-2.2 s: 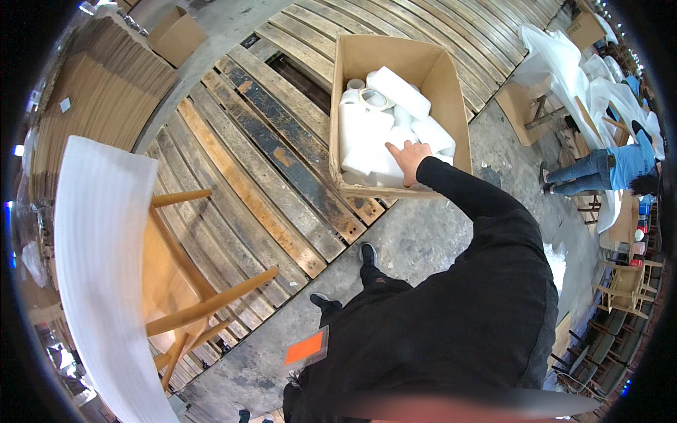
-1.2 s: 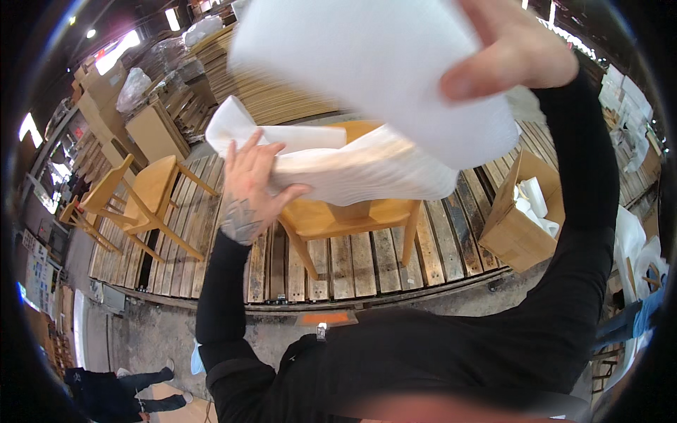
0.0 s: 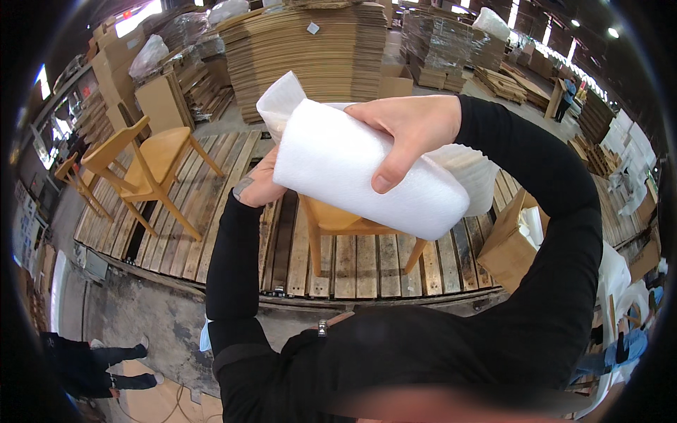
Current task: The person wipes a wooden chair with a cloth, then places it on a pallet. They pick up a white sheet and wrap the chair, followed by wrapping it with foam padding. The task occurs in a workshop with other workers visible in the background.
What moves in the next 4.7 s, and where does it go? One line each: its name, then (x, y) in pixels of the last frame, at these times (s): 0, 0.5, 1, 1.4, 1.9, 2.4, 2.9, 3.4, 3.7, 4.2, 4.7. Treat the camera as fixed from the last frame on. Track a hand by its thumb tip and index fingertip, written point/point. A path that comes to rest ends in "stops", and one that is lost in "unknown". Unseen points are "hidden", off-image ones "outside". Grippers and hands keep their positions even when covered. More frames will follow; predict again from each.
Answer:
long white foam sheet: (465, 178) (468, 186) (464, 178) (461, 184) (495, 117) (491, 101) (478, 102) (465, 125) (342, 191) (323, 183) (318, 156)
folded white foam pad: (367, 169) (359, 167) (353, 162) (353, 162) (358, 159) (363, 135) (367, 154) (358, 153) (356, 148) (370, 155) (370, 155)
left hand: (307, 166)/(312, 134) (293, 151)/(297, 124) (275, 145)/(285, 101) (278, 157)/(268, 99) (296, 172)/(285, 119) (281, 166)/(293, 138) (312, 155)/(296, 101) (324, 175)/(332, 114) (322, 168)/(330, 98) (282, 169)/(305, 100) (283, 143)/(297, 115)
right hand: (384, 196)/(334, 145) (372, 184)/(329, 145) (355, 167)/(323, 141) (351, 162)/(319, 140) (346, 147)/(327, 136) (337, 107)/(340, 116) (351, 128)/(355, 130) (368, 180)/(387, 128) (362, 172)/(386, 108) (427, 157)/(455, 87) (282, 243)/(283, 228)

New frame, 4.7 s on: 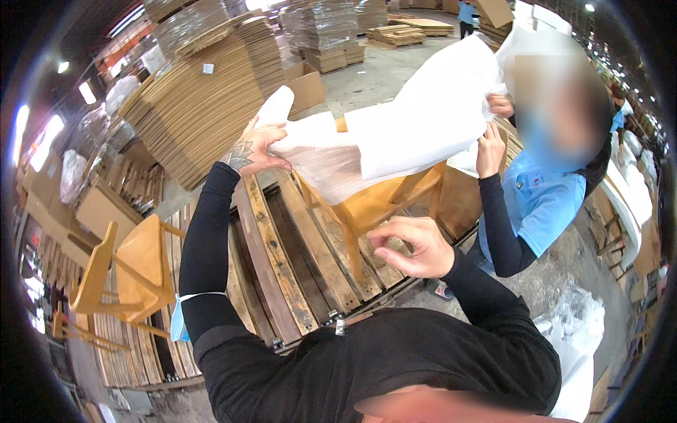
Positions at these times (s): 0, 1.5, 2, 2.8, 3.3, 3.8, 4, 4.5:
long white foam sheet: (328, 164) (369, 150) (361, 166) (376, 158) (360, 173) (362, 180) (355, 186) (366, 191)
left hand: (288, 169)/(285, 136) (266, 141)/(268, 133) (252, 133)/(259, 132) (311, 166)/(329, 159) (316, 174)/(320, 161) (304, 179)/(321, 178) (300, 185)/(304, 187) (330, 193)/(337, 170)
right hand: (382, 249)/(377, 234) (292, 123)/(317, 115) (290, 145)/(302, 134) (309, 113)/(328, 95) (288, 156)/(310, 120) (314, 179)/(320, 160) (308, 180)/(318, 164) (288, 174)/(319, 165)

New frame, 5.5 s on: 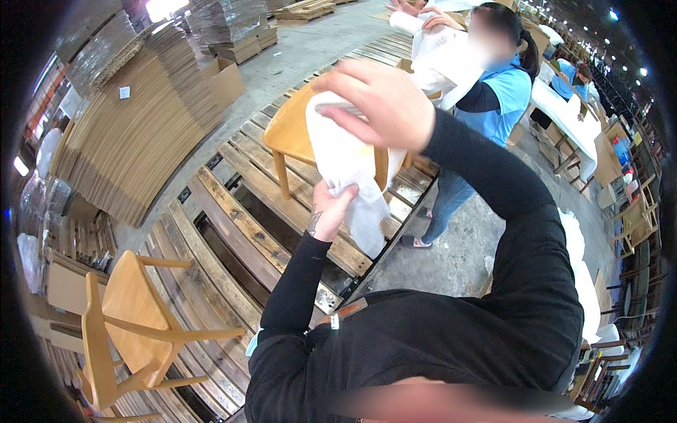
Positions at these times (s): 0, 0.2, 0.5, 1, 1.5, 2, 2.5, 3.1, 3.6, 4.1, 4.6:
long white foam sheet: (344, 153) (351, 117) (339, 119) (352, 114) (377, 108) (369, 98) (364, 92) (385, 101) (366, 117) (370, 126) (365, 105)
left hand: (357, 187)/(352, 173) (341, 190)/(335, 172) (328, 185)/(312, 173) (367, 210)/(367, 175) (340, 128)/(345, 86) (326, 105)/(327, 100) (313, 91)/(305, 77) (337, 94)/(349, 88) (338, 124)/(355, 112) (362, 125)/(370, 114) (346, 126)/(351, 108)
right hand: (333, 118)/(335, 93) (386, 180)/(397, 163) (348, 175)/(346, 147) (352, 160)/(342, 146) (402, 149)/(388, 120) (357, 56)/(360, 49) (347, 42)/(349, 39) (324, 63)/(336, 60) (335, 109)/(335, 100) (379, 119)/(354, 91) (360, 83)/(361, 70)

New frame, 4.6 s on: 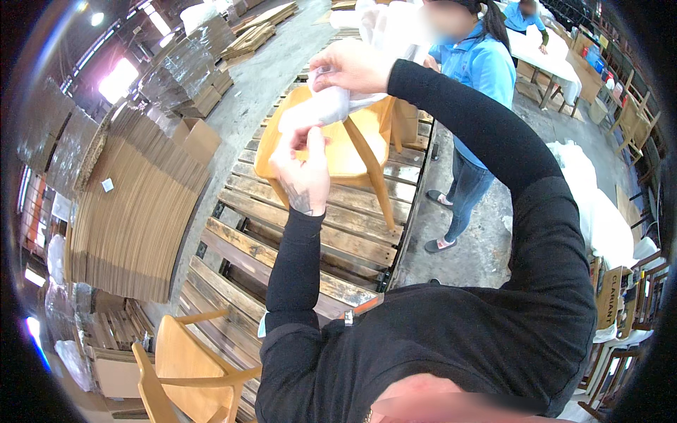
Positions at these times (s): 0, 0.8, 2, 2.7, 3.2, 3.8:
long white foam sheet: (330, 106) (381, 64) (375, 73) (367, 74) (358, 74) (372, 74)
left hand: (320, 129)/(319, 113) (304, 127)/(297, 101) (444, 154)/(423, 148) (439, 196)/(428, 189) (430, 211)/(424, 210) (403, 249)/(406, 253)
right hand: (319, 89)/(315, 78) (315, 130)/(322, 101) (312, 129)/(319, 109) (309, 130)/(314, 115) (303, 123)/(303, 112) (310, 134)/(312, 110)

